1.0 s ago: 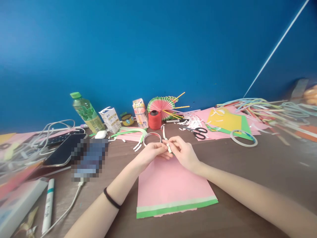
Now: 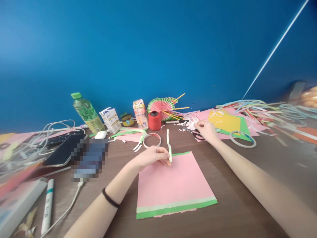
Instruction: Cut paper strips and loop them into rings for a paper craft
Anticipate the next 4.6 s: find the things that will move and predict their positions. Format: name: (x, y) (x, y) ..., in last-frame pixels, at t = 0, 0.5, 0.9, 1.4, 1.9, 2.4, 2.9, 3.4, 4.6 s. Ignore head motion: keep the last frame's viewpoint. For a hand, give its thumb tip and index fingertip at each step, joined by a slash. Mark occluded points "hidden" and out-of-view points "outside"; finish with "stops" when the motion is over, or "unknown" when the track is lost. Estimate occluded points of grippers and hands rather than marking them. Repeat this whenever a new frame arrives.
pale green paper strip: (169, 146) (168, 145) (172, 143) (172, 137) (169, 141) (166, 138) (167, 142) stops
left hand: (171, 157)/(171, 162) (170, 154)/(171, 159) (169, 153)/(171, 157) (163, 145)/(163, 148) (169, 145)/(172, 148) (168, 145)/(171, 149) (166, 145)/(172, 149) (168, 145)/(173, 147) (165, 147)/(169, 150)
right hand: (196, 125)/(195, 128) (173, 139)/(169, 140) (177, 131)/(175, 131) (179, 127)/(178, 127) (174, 134)/(171, 131) (170, 141)/(167, 143) (171, 142)/(169, 145) (172, 140)/(169, 144) (188, 120)/(188, 122)

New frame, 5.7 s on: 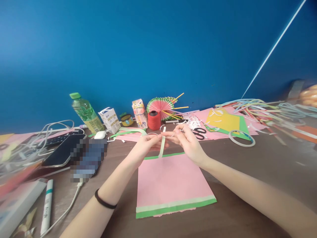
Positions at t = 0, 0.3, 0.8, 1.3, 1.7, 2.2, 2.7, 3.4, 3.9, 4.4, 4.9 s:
pale green paper strip: (163, 142) (164, 143) (162, 142) (161, 134) (163, 142) (165, 143) (166, 143) (160, 144) (159, 143) (163, 150) (162, 154)
left hand: (163, 137)/(167, 142) (166, 144)/(167, 148) (164, 139)/(166, 143) (163, 137)/(166, 138) (166, 143)/(169, 145) (164, 147)/(170, 153) (164, 147)/(168, 153) (162, 145)/(167, 142) (161, 143)/(168, 137) (163, 151)/(168, 160) (166, 154)/(171, 153)
right hand: (177, 130)/(176, 134) (178, 125)/(178, 129) (197, 125)/(194, 123) (188, 122)/(182, 121) (170, 139)/(166, 140) (170, 141)/(168, 146) (172, 142)/(167, 145) (194, 118)/(191, 119) (192, 122)/(189, 121) (175, 129)/(171, 133) (175, 131)/(172, 127)

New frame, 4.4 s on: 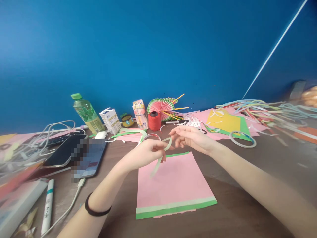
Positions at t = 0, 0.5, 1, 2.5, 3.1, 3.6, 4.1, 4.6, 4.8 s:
pale green paper strip: (164, 152) (163, 155) (162, 151) (166, 153) (164, 157) (160, 159) (162, 162) (163, 158) (163, 158)
left hand: (163, 153)/(169, 161) (167, 156)/(171, 154) (162, 156)/(164, 155) (163, 151)/(158, 158) (159, 159)/(160, 159) (153, 164)/(153, 164) (155, 168)/(153, 168) (156, 172)/(153, 168) (152, 171)/(150, 168)
right hand: (176, 131)/(171, 135) (176, 133)/(173, 128) (177, 139)/(174, 128) (174, 155)/(173, 156) (177, 158)/(178, 159) (182, 156)/(183, 157) (182, 153)/(183, 156) (182, 152)/(182, 154) (183, 150)/(183, 153)

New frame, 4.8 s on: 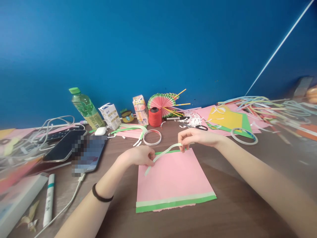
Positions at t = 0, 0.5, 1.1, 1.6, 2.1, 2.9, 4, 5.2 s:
left hand: (152, 166)/(149, 163) (146, 156)/(144, 158) (145, 156)/(144, 157) (145, 157)/(142, 159) (144, 158)/(141, 159) (144, 158)/(141, 159) (142, 158)/(140, 158) (142, 159)/(138, 158)
right hand: (184, 145)/(184, 148) (187, 147)/(190, 149) (181, 152)/(188, 152) stops

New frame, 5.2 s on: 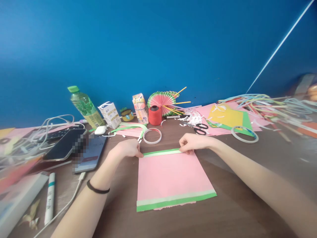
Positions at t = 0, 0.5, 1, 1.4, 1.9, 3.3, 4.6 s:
pale green paper strip: (163, 153) (165, 153) (166, 153) (168, 153) (170, 153) (164, 154) (165, 154)
left hand: (142, 157)/(138, 157) (151, 158)/(158, 154) (155, 161)/(160, 156) (158, 166)/(169, 151) (163, 166)/(170, 154) (181, 166)/(181, 151) (182, 164)/(184, 152)

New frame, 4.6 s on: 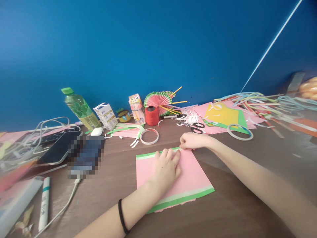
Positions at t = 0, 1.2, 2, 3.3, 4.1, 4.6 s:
pale green paper strip: (160, 155) (160, 154) (160, 154) (160, 154) (156, 156) (152, 154)
left hand: (177, 164)/(179, 152) (178, 162)/(180, 150) (178, 163)/(180, 150) (178, 163)/(181, 150) (180, 164)/(181, 150) (176, 160)/(173, 144)
right hand: (182, 148)/(186, 150) (183, 148)/(185, 151) (180, 146)/(188, 152) (188, 148)/(195, 149) (182, 145)/(192, 145) (177, 143)/(182, 141)

